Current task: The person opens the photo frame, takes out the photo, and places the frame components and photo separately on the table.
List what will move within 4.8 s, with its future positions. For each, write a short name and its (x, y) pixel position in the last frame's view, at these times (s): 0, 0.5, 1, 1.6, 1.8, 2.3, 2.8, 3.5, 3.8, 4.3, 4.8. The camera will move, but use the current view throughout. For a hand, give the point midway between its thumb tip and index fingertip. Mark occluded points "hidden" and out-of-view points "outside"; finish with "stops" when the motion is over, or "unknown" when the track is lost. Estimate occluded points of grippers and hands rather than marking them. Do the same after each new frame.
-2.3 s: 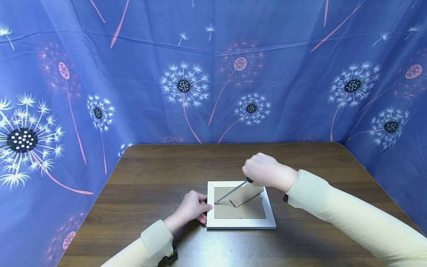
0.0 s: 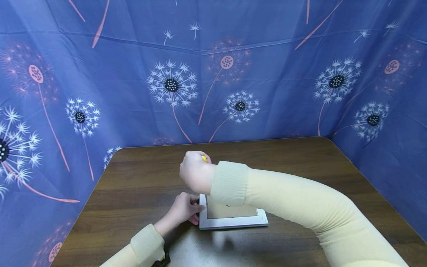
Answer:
screwdriver with black and yellow handle: (204, 159) (226, 187) (244, 193) (252, 178) (253, 172) (252, 171) (250, 172) (254, 174) (255, 174) (256, 176) (259, 181)
left hand: (206, 211) (206, 205) (205, 204) (204, 208) (204, 213) (207, 222) (206, 222) (207, 219) (205, 217) (204, 214) (202, 210)
right hand: (204, 175) (242, 176) (263, 193) (265, 187) (264, 183) (259, 181) (258, 183) (262, 185) (263, 186) (265, 188) (267, 193)

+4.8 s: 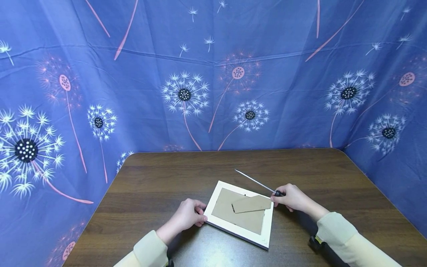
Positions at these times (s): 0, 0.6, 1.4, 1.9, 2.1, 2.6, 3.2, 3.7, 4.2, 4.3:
screwdriver with black and yellow handle: (268, 189) (270, 194) (271, 201) (270, 205) (269, 208) (268, 214) (265, 218) (262, 222) stops
left hand: (210, 216) (210, 212) (209, 204) (210, 198) (210, 196) (213, 192) (216, 188) (219, 185) stops
right hand: (277, 202) (280, 208) (280, 214) (281, 220) (281, 223) (280, 230) (278, 234) (276, 239) stops

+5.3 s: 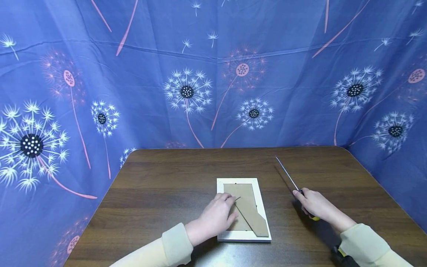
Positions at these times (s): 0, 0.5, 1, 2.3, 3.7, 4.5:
screwdriver with black and yellow handle: (296, 188) (304, 189) (308, 193) stops
left hand: (241, 208) (263, 232) (266, 231) stops
right hand: (303, 198) (313, 197) (318, 202) (301, 187) (258, 179) (257, 174)

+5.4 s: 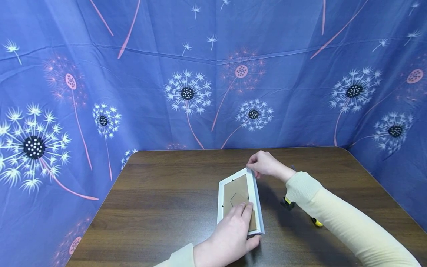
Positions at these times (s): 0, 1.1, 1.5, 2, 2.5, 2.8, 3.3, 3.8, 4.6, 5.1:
gray photo frame with white back: (239, 202) (234, 197) (231, 195) (229, 194) (227, 193) (226, 192) (227, 193) (233, 194) (242, 196) (243, 196)
brown backing board with stand: (237, 197) (231, 194) (228, 193) (225, 191) (223, 191) (222, 191) hidden hidden hidden hidden
photo print of a potted plant: hidden hidden hidden hidden hidden hidden hidden (234, 193) (243, 195) (244, 195)
left hand: (261, 221) (253, 217) (247, 214) (241, 213) (237, 211) (235, 209) (232, 205) (232, 205) (233, 212) (230, 216)
right hand: (253, 169) (246, 163) (242, 163) (237, 164) (231, 181) (229, 182) (234, 175) (242, 172) (253, 170) (258, 168)

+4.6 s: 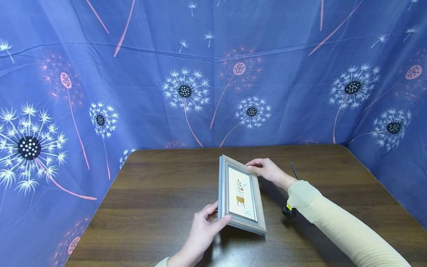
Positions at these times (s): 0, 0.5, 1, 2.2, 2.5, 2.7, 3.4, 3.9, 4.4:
gray photo frame with white back: (240, 194) (241, 195) (242, 200) (239, 205) (240, 206) (240, 206) (241, 206) (240, 202) (228, 191)
photo print of a potted plant: (241, 194) (242, 194) (242, 198) (243, 205) stops
left hand: (231, 210) (228, 215) (226, 226) (222, 227) (223, 228) (223, 228) (224, 221) (223, 217) (211, 205)
right hand: (251, 168) (256, 166) (255, 169) (251, 176) (251, 177) (251, 177) (254, 177) (253, 171) (247, 163)

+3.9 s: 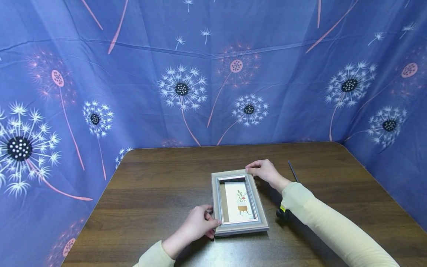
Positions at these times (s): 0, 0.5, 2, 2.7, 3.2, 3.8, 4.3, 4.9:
gray photo frame with white back: (238, 201) (226, 190) (196, 181) (191, 182) stops
left hand: (221, 216) (209, 204) (180, 194) (174, 195) (173, 195) (171, 190) (191, 182) (225, 196)
right hand: (250, 170) (244, 161) (217, 159) (210, 161) (210, 162) (225, 157) (251, 158) (268, 172)

